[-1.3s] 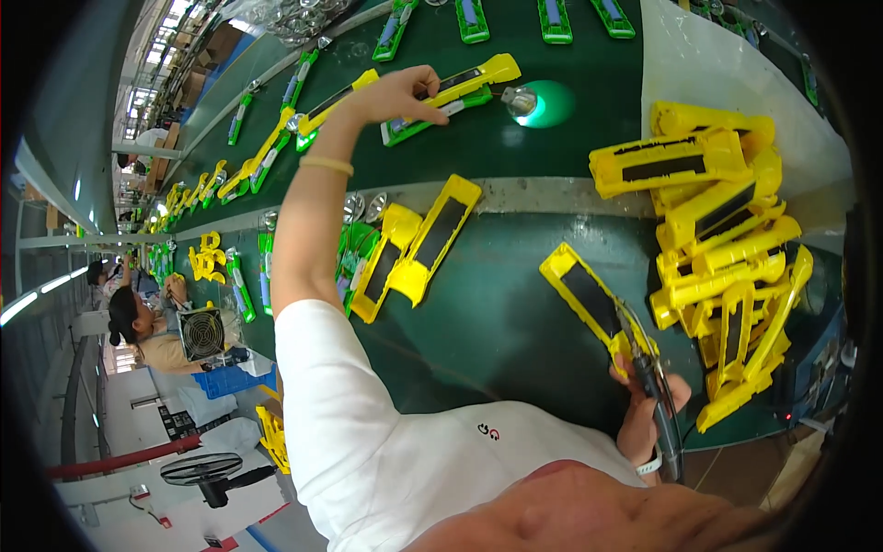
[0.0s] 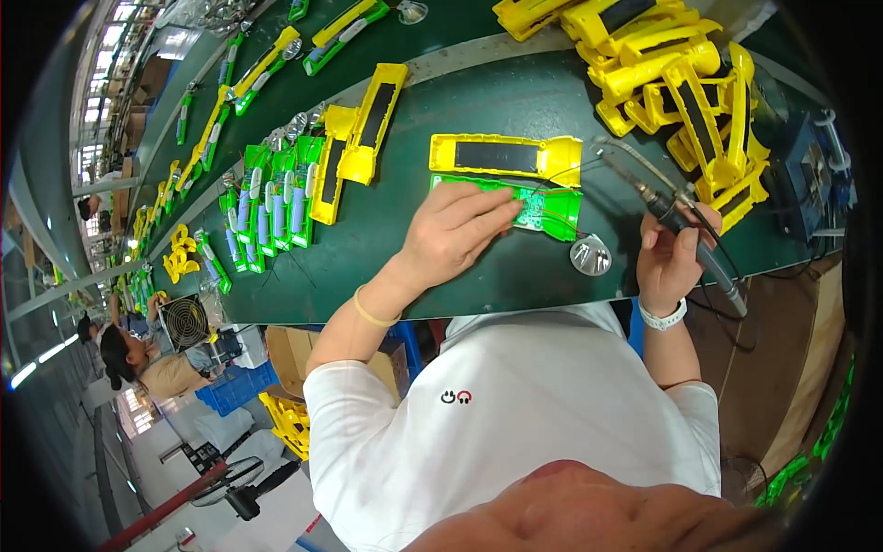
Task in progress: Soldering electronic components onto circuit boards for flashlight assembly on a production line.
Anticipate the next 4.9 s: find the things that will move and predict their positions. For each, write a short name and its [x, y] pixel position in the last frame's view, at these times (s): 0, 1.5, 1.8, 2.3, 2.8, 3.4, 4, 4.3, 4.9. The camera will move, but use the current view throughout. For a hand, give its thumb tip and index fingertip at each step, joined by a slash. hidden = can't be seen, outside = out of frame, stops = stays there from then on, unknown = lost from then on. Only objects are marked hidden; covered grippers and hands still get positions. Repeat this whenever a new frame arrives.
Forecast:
soldering iron with solder feeder: [679, 225] [663, 246] [661, 243] [651, 243] [648, 243] [686, 221] [644, 173] [646, 199] [648, 197]
green flashlight shell with battery and circuit board: [508, 207] [483, 212] stops
left hand: [502, 225]/[512, 203] [510, 223]/[514, 206] [482, 254]/[477, 237] [496, 232]/[522, 221] [497, 232]/[522, 220] [538, 186]/[532, 177] [509, 181]/[510, 175] [510, 180]/[513, 174] [517, 176]/[518, 169]
right hand: [682, 235]/[684, 205] [646, 235]/[664, 224] [644, 231]/[662, 221] [626, 234]/[645, 225] [621, 235]/[642, 226] [691, 216]/[694, 206] [631, 161]/[632, 153] [626, 194]/[640, 186] [622, 193]/[638, 184]

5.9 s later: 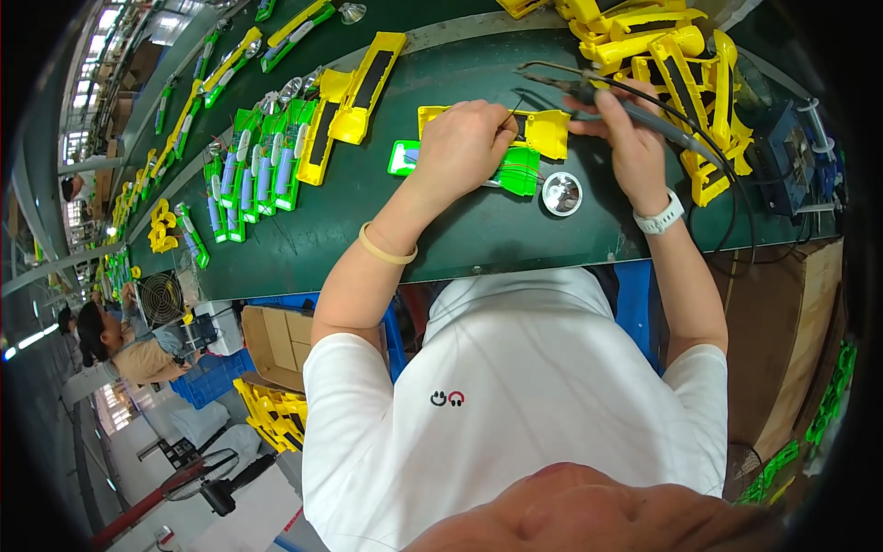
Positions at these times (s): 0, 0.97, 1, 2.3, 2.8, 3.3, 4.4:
soldering iron with solder feeder: [628, 112] [649, 121] [645, 116] [601, 127] [582, 137] [631, 130] [670, 133]
yellow flashlight shell with black panel: [493, 128] [504, 123] [504, 123] [504, 123] [504, 123] [516, 130] [483, 50]
green flashlight shell with battery and circuit board: [466, 166] [466, 166] [466, 166] [466, 166] [466, 166] [466, 166] [479, 78]
left hand: [510, 133]/[502, 129] [518, 128]/[508, 123] [518, 127]/[509, 122] [461, 138]/[462, 130] [468, 141]/[467, 135] [466, 135]/[465, 134] [436, 97]/[436, 58]
right hand: [606, 97]/[611, 88] [634, 109]/[639, 109] [629, 103]/[632, 99] [571, 128]/[589, 113] [554, 141]/[573, 130] [606, 126]/[619, 118] [678, 134]/[678, 121]

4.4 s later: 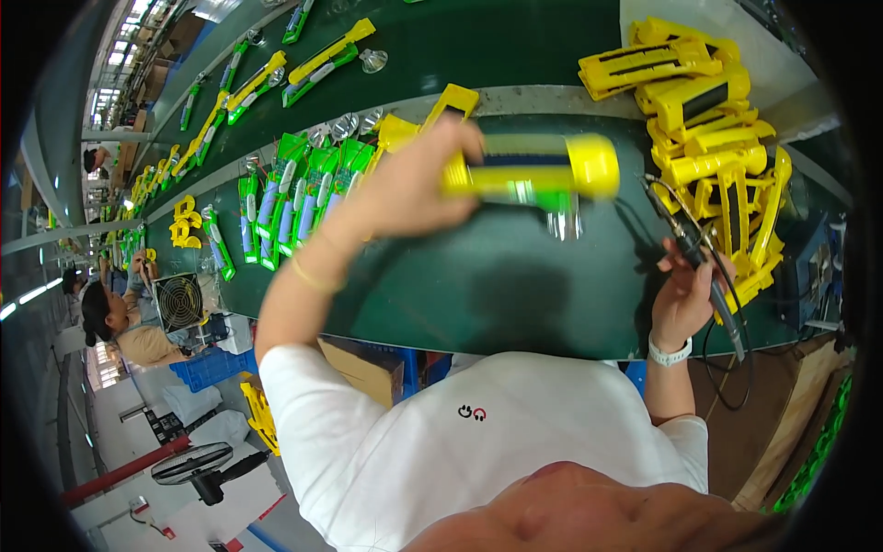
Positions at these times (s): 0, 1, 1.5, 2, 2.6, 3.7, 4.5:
soldering iron with solder feeder: [697, 262] [702, 273] [709, 265] [704, 260] [704, 263] [673, 292] [659, 289]
yellow flashlight shell with black panel: [527, 166] [423, 62] stops
green flashlight shell with battery and circuit board: [517, 195] [442, 89] stops
green flashlight shell with battery and circuit board: [342, 186] [511, 126] [544, 245] [544, 245] [550, 278] [543, 261] [543, 261]
yellow flashlight shell with black panel: [444, 116] [444, 116] [447, 140] [498, 196] [550, 239] [559, 217] [559, 217]
left hand: [466, 190]/[472, 149] [468, 162]/[451, 134] [467, 149]/[465, 132] [492, 203]/[496, 197] [521, 307]/[533, 253] [546, 277]/[550, 272] [537, 271]/[538, 267]
right hand: [705, 268]/[708, 249] [708, 289]/[715, 266] [711, 270]/[725, 252] [706, 263]/[717, 249] [709, 266]/[717, 248] [665, 288]/[676, 275] [641, 286]/[657, 274]

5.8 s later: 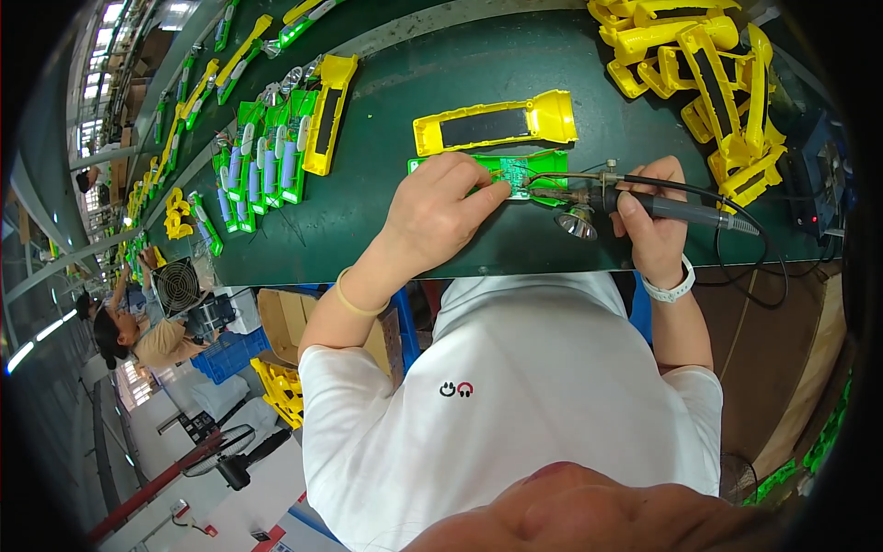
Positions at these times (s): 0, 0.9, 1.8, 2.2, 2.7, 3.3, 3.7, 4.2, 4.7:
soldering iron with solder feeder: [637, 203] [649, 133] [651, 184] [637, 181] [629, 139] [634, 144] [601, 148] [568, 159] [672, 165]
green flashlight shell with battery and circuit board: [490, 177] [488, 174] [458, 183] stops
yellow flashlight shell with black panel: [494, 126] [494, 126] [494, 126] [494, 126] [496, 145] [509, 149] stops
left hand: [483, 199]/[503, 188] [549, 190]/[550, 139] [503, 168]/[508, 160] [505, 167]/[505, 162] [507, 162]/[510, 154] [484, 163]/[474, 147] [439, 150]/[442, 137] stops
right hand: [618, 200]/[639, 186] [669, 122]/[633, 99] [625, 176]/[643, 165] [606, 177]/[627, 169] [610, 134]/[622, 118] [616, 137]/[627, 123] [585, 140]/[602, 131] [536, 160]/[560, 144] [685, 164]/[691, 143]

